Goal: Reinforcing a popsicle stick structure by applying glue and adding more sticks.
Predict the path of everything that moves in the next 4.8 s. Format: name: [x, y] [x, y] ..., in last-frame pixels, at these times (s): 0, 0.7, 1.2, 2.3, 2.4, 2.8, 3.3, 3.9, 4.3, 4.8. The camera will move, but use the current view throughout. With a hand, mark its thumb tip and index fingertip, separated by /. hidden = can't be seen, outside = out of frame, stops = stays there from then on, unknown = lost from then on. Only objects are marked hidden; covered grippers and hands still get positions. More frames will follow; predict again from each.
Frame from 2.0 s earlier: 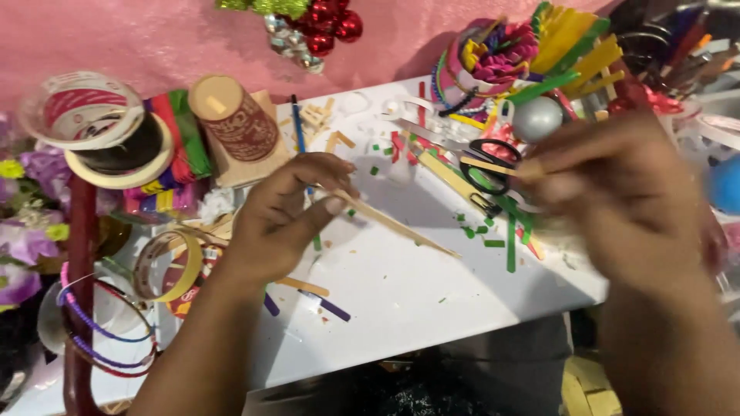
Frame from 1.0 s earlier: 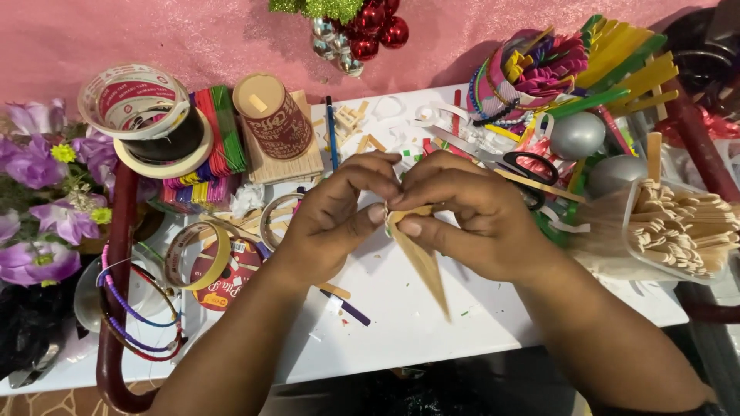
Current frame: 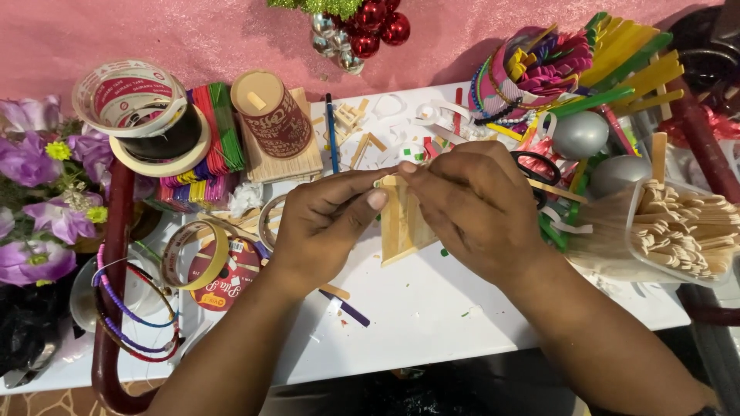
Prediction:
popsicle stick panel: [407, 225] [409, 186] [416, 193] [414, 200] [414, 201] [416, 206] [413, 199] [413, 204] [401, 196] [399, 198]
plain wooden popsicle stick: [393, 180] [407, 150] [411, 156] [416, 162] [415, 162] [418, 168] [422, 175] [418, 217] [421, 222] [414, 225]
left hand: [382, 196]/[396, 172] [331, 161]/[347, 154] [336, 164]/[351, 160] [345, 178]/[350, 162] [345, 179]/[350, 165] [348, 182]/[358, 171] [351, 196]/[357, 192] [414, 226]/[407, 203] [391, 215]/[398, 220] [403, 216]/[400, 222]
right hand: [417, 184]/[405, 174] [461, 160]/[484, 125] [474, 167]/[488, 127] [485, 161]/[491, 149] [484, 162]/[491, 150] [484, 168]/[491, 155] [475, 180]/[473, 158] [433, 217]/[430, 204] [441, 227]/[430, 212] [423, 229]/[415, 220]

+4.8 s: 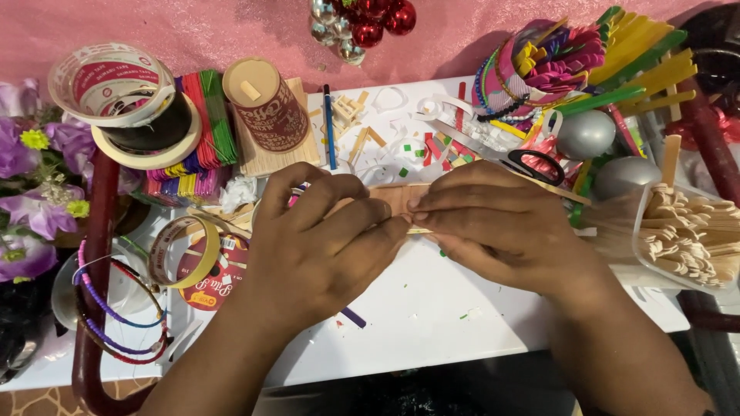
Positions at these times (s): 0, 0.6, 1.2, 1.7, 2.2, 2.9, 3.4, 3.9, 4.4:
popsicle stick panel: [400, 201] [384, 194] [354, 171] [371, 199] [368, 180] [380, 189] [386, 192] stops
plain wooden popsicle stick: [416, 230] [391, 207] [378, 191] [360, 192] [387, 196] [402, 201] stops
white glue bottle with long nozzle: [435, 173] [435, 173] [473, 146] [528, 131] [613, 131] [607, 180] [608, 187] [586, 213] [575, 239]
left hand: [405, 220]/[401, 227] [372, 210]/[371, 203] [358, 179]/[351, 206] [357, 200]/[356, 194] [363, 189]/[366, 203] [365, 192]/[379, 201] [365, 196]/[378, 200] [366, 197]/[378, 199] [367, 202]/[380, 197]
right hand: [425, 235]/[416, 224] [438, 191]/[447, 168] [466, 161]/[491, 162] [526, 147]/[534, 123] [616, 133]/[593, 119] [618, 180]/[589, 160] [596, 187]/[579, 164] [578, 217]/[571, 181] [564, 245]/[551, 199]

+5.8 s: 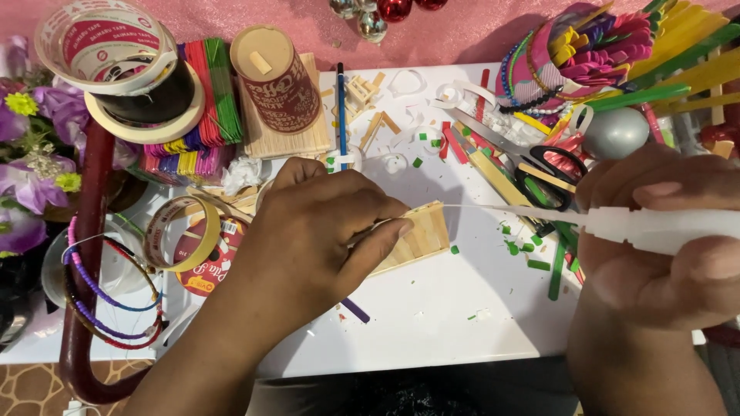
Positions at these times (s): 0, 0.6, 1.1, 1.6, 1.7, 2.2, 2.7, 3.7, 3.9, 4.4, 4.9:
popsicle stick panel: [414, 239] [413, 240] [414, 240] [414, 240] [414, 240] [412, 238] [424, 215] [436, 243] [437, 254] [434, 218] [437, 200]
plain wooden popsicle stick: [414, 211] [413, 211] [414, 211] [414, 210] [414, 210] [412, 207] [428, 214] [439, 223] [445, 230] [440, 192] [444, 167]
white glue bottle with long nozzle: [676, 230] [667, 233] [667, 232] [668, 229] [669, 228] [676, 220] [596, 127] [538, 207] [524, 214] [568, 179] [583, 166]
left hand: [405, 226]/[403, 219] [402, 224]/[402, 220] [404, 224]/[403, 219] [401, 224]/[403, 219] [402, 225]/[403, 220] [399, 223]/[400, 214] [405, 215]/[406, 210] [442, 229]/[437, 183] [448, 235]/[441, 188] [413, 231]/[394, 151] [386, 174]/[381, 176]
right hand: [715, 246]/[648, 196] [692, 247]/[636, 200] [687, 249]/[634, 201] [688, 238]/[631, 194] [693, 239]/[633, 194] [711, 227]/[651, 179] [573, 140]/[609, 115] [464, 236]/[511, 215] [458, 243]/[482, 220] [501, 198]/[543, 184] [508, 170]/[561, 160]

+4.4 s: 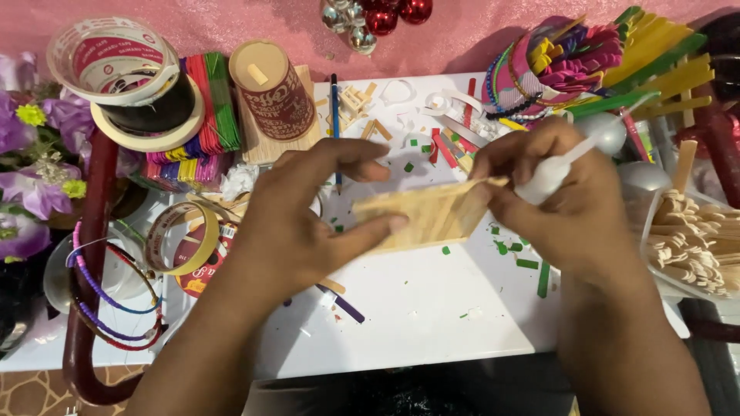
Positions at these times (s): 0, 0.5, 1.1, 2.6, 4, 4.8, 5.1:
popsicle stick panel: [422, 216] [424, 199] [425, 202] [431, 199] [416, 152] [427, 153] [435, 146]
plain wooden popsicle stick: [428, 192] [431, 168] [435, 171] [439, 179] [426, 160] [429, 154] [437, 142]
white glue bottle with long nozzle: [546, 177] [559, 165] [559, 166] [560, 160] [577, 140] [650, 147] [653, 159]
left hand: [403, 228]/[384, 153] [376, 175]/[372, 178] [373, 176]/[375, 169] [370, 198]/[351, 172] [364, 187]/[365, 186] [381, 179]/[362, 176] [375, 176]/[354, 174]
right hand: [486, 197]/[523, 183] [491, 170]/[538, 160] [489, 173]/[535, 164] [503, 176]/[543, 159] [547, 153]/[580, 123] [614, 154]/[611, 122] [612, 170]/[596, 135]

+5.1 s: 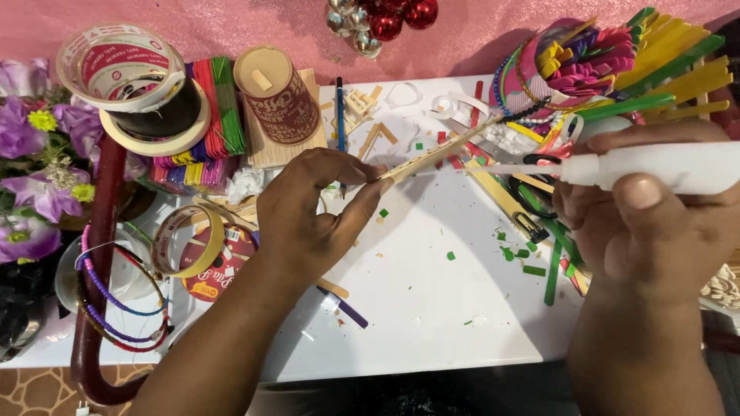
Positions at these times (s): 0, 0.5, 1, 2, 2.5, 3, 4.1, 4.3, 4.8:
popsicle stick panel: [439, 153] [447, 154] [448, 159] [449, 190] [451, 203] stops
plain wooden popsicle stick: [442, 149] [449, 154] [450, 157] [456, 162] stops
white glue bottle with long nozzle: [665, 169] [647, 193] [632, 195] [638, 197] [632, 199] [627, 197] [627, 200] [625, 201] [649, 194]
left hand: [379, 183]/[357, 181] [395, 190]/[377, 190] [399, 195]/[379, 193] [397, 196]/[365, 179] [400, 193]/[363, 175] stops
right hand: [621, 180]/[606, 143] [611, 200]/[599, 161] [595, 203]/[584, 174] [601, 207]/[587, 177] [594, 207]/[570, 175] [593, 208]/[577, 176] [596, 209]/[582, 174] [596, 211]/[581, 179] [622, 202]/[605, 160]

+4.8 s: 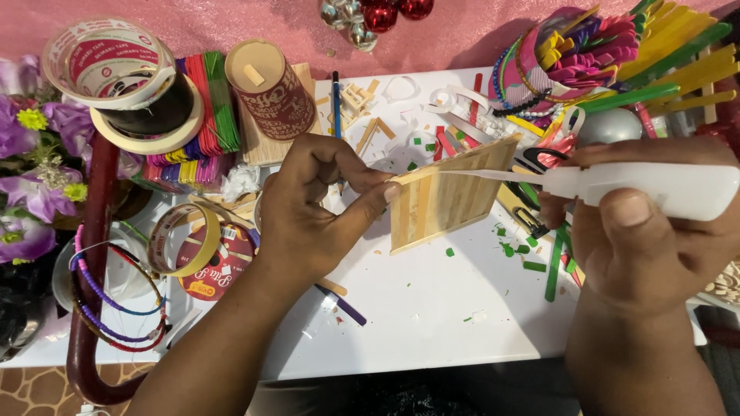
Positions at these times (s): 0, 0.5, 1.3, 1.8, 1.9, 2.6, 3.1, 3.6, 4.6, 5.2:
popsicle stick panel: [449, 196] [449, 184] [440, 175] [440, 163] [440, 162] [440, 163] [440, 162] [431, 170] [414, 204] [414, 202]
plain wooden popsicle stick: [453, 158] [457, 166] [446, 159] [442, 163] [442, 162] [442, 163] [443, 162] [431, 168] [355, 196] [356, 194]
white glue bottle with long nozzle: [651, 188] [658, 199] [678, 182] [681, 172] [681, 172] [681, 171] [681, 168] [691, 160] [671, 203] [652, 208]
left hand: [390, 189]/[354, 172] [396, 194]/[366, 183] [381, 187]/[352, 185] [383, 196]/[363, 204] [382, 196]/[364, 207] [386, 197]/[365, 208] [382, 198]/[363, 212] [379, 190]/[359, 194] [392, 189]/[383, 177] [391, 186]/[390, 177]
right hand: [622, 198]/[606, 153] [624, 206]/[610, 165] [665, 187]/[633, 154] [683, 178]/[641, 144] [679, 179]/[636, 145] [675, 177]/[635, 145] [677, 175]/[639, 142] [697, 168]/[664, 135] [686, 219]/[628, 163] [644, 223]/[610, 168]

